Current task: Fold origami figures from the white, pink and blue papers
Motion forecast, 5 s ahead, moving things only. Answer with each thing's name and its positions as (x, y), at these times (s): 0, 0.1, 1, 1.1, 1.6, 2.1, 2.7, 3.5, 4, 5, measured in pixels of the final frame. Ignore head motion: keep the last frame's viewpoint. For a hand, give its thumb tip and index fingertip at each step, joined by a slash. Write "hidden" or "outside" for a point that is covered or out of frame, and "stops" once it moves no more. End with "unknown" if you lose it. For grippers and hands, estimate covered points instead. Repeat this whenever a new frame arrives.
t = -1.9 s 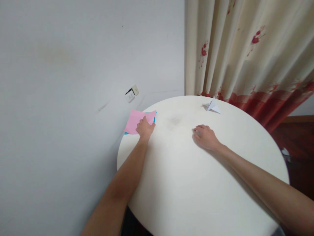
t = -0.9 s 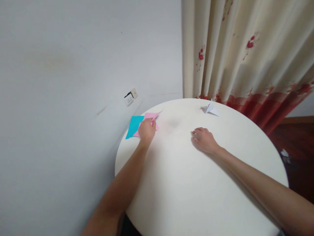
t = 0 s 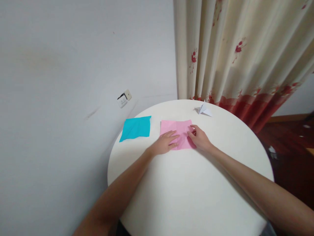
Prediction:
pink origami paper: (177, 134) (177, 135) (182, 139) (182, 139) (179, 143) (176, 143) (179, 140) (176, 141) (179, 141) (178, 141)
left hand: (178, 145)/(180, 137) (178, 146)/(181, 137) (177, 142)/(176, 132) (177, 143)/(174, 131) (163, 128)/(164, 125) (165, 130)/(170, 125) (179, 142)/(181, 133) (168, 136)/(166, 129) (178, 141)/(175, 132) (172, 137)/(172, 130)
right hand: (188, 132)/(189, 127) (189, 133)/(190, 127) (197, 130)/(197, 131) (197, 128)/(196, 130) (192, 138)/(182, 136) (182, 153)/(175, 145) (182, 144)/(181, 133) (179, 143)/(181, 133) (183, 138)/(182, 130) (184, 139)/(184, 130)

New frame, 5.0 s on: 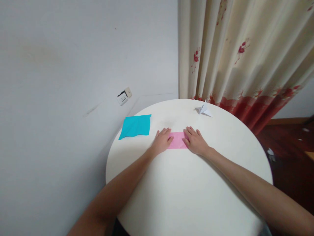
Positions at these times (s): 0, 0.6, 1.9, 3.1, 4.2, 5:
left hand: (172, 137)/(172, 130) (176, 142)/(176, 133) (180, 144)/(181, 134) (175, 141)/(171, 131) unknown

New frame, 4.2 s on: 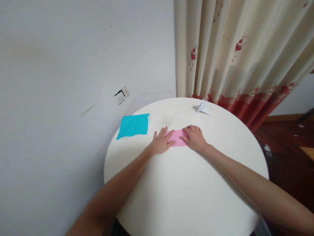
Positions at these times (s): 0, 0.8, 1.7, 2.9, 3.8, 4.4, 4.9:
pink origami paper: (177, 138) (175, 143) (173, 144) (171, 141) (176, 148) (178, 149) (177, 146)
right hand: (180, 136)/(183, 130) (179, 139)/(179, 131) (183, 132)/(183, 121) (190, 130)/(187, 129) (181, 133)/(182, 131) (185, 127)/(187, 131) (192, 121)/(190, 125)

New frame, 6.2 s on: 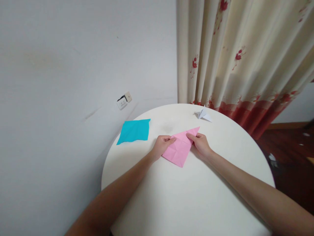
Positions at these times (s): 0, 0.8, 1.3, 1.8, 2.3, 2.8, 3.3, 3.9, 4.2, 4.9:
pink origami paper: (180, 147) (183, 143) (185, 139) (181, 140) (180, 147) (181, 159) (189, 147) (190, 147) (182, 159) (172, 147)
left hand: (177, 138)/(176, 143) (177, 138)/(179, 138) (176, 136)/(176, 138) (177, 134)/(176, 142) (177, 137)/(175, 145) (183, 148)/(173, 154) (179, 143)/(174, 150) (170, 133)/(171, 136) (184, 153)/(178, 157) (176, 141)/(172, 146)
right hand: (186, 134)/(187, 136) (189, 132)/(189, 133) (189, 130)/(190, 132) (185, 133)/(186, 134) (190, 130)/(189, 132) (176, 144)/(178, 146) (188, 133)/(190, 136) (190, 133)/(191, 137) (179, 143)/(182, 146) (180, 143)/(189, 150)

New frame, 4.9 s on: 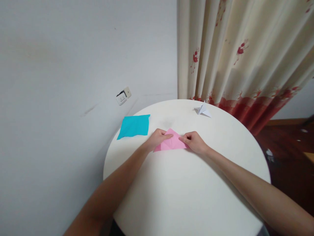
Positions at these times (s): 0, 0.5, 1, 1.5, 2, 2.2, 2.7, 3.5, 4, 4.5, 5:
pink origami paper: (171, 142) (169, 134) (178, 147) (178, 141) (177, 139) (178, 140) (177, 142) (176, 141) (176, 141) (180, 142) (177, 139)
left hand: (175, 136)/(171, 141) (169, 130)/(168, 134) (180, 140)/(177, 146) (179, 139)/(176, 143) (175, 135)/(175, 127) (173, 138)/(177, 129) (177, 143)/(182, 138) (176, 143)/(178, 134) unknown
right hand: (179, 137)/(187, 144) (190, 132)/(195, 139) (179, 140)/(183, 145) (181, 136)/(185, 140) (183, 137)/(183, 139) (184, 139)/(184, 135) (180, 141)/(176, 136) (177, 144)/(179, 134) (181, 141)/(182, 132) (182, 139)/(183, 130) (179, 142)/(179, 132)

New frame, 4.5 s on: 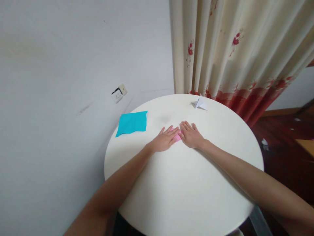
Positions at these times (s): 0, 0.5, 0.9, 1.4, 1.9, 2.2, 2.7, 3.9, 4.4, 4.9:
pink origami paper: (177, 136) (175, 134) (176, 133) (177, 133) (174, 134) (174, 134) (174, 134) (174, 126) (177, 127) (174, 128)
left hand: (176, 140)/(180, 130) (175, 136)/(176, 127) (176, 136)/(176, 127) (175, 137)/(176, 128) (175, 141)/(175, 129) (175, 139)/(175, 128) (173, 139)/(174, 129) (168, 127)/(171, 121) (174, 130)/(177, 124) (171, 128)/(174, 126)
right hand: (180, 133)/(180, 124) (176, 136)/(176, 126) (179, 133)/(178, 125) (187, 127)/(186, 121) (176, 137)/(176, 128) unknown

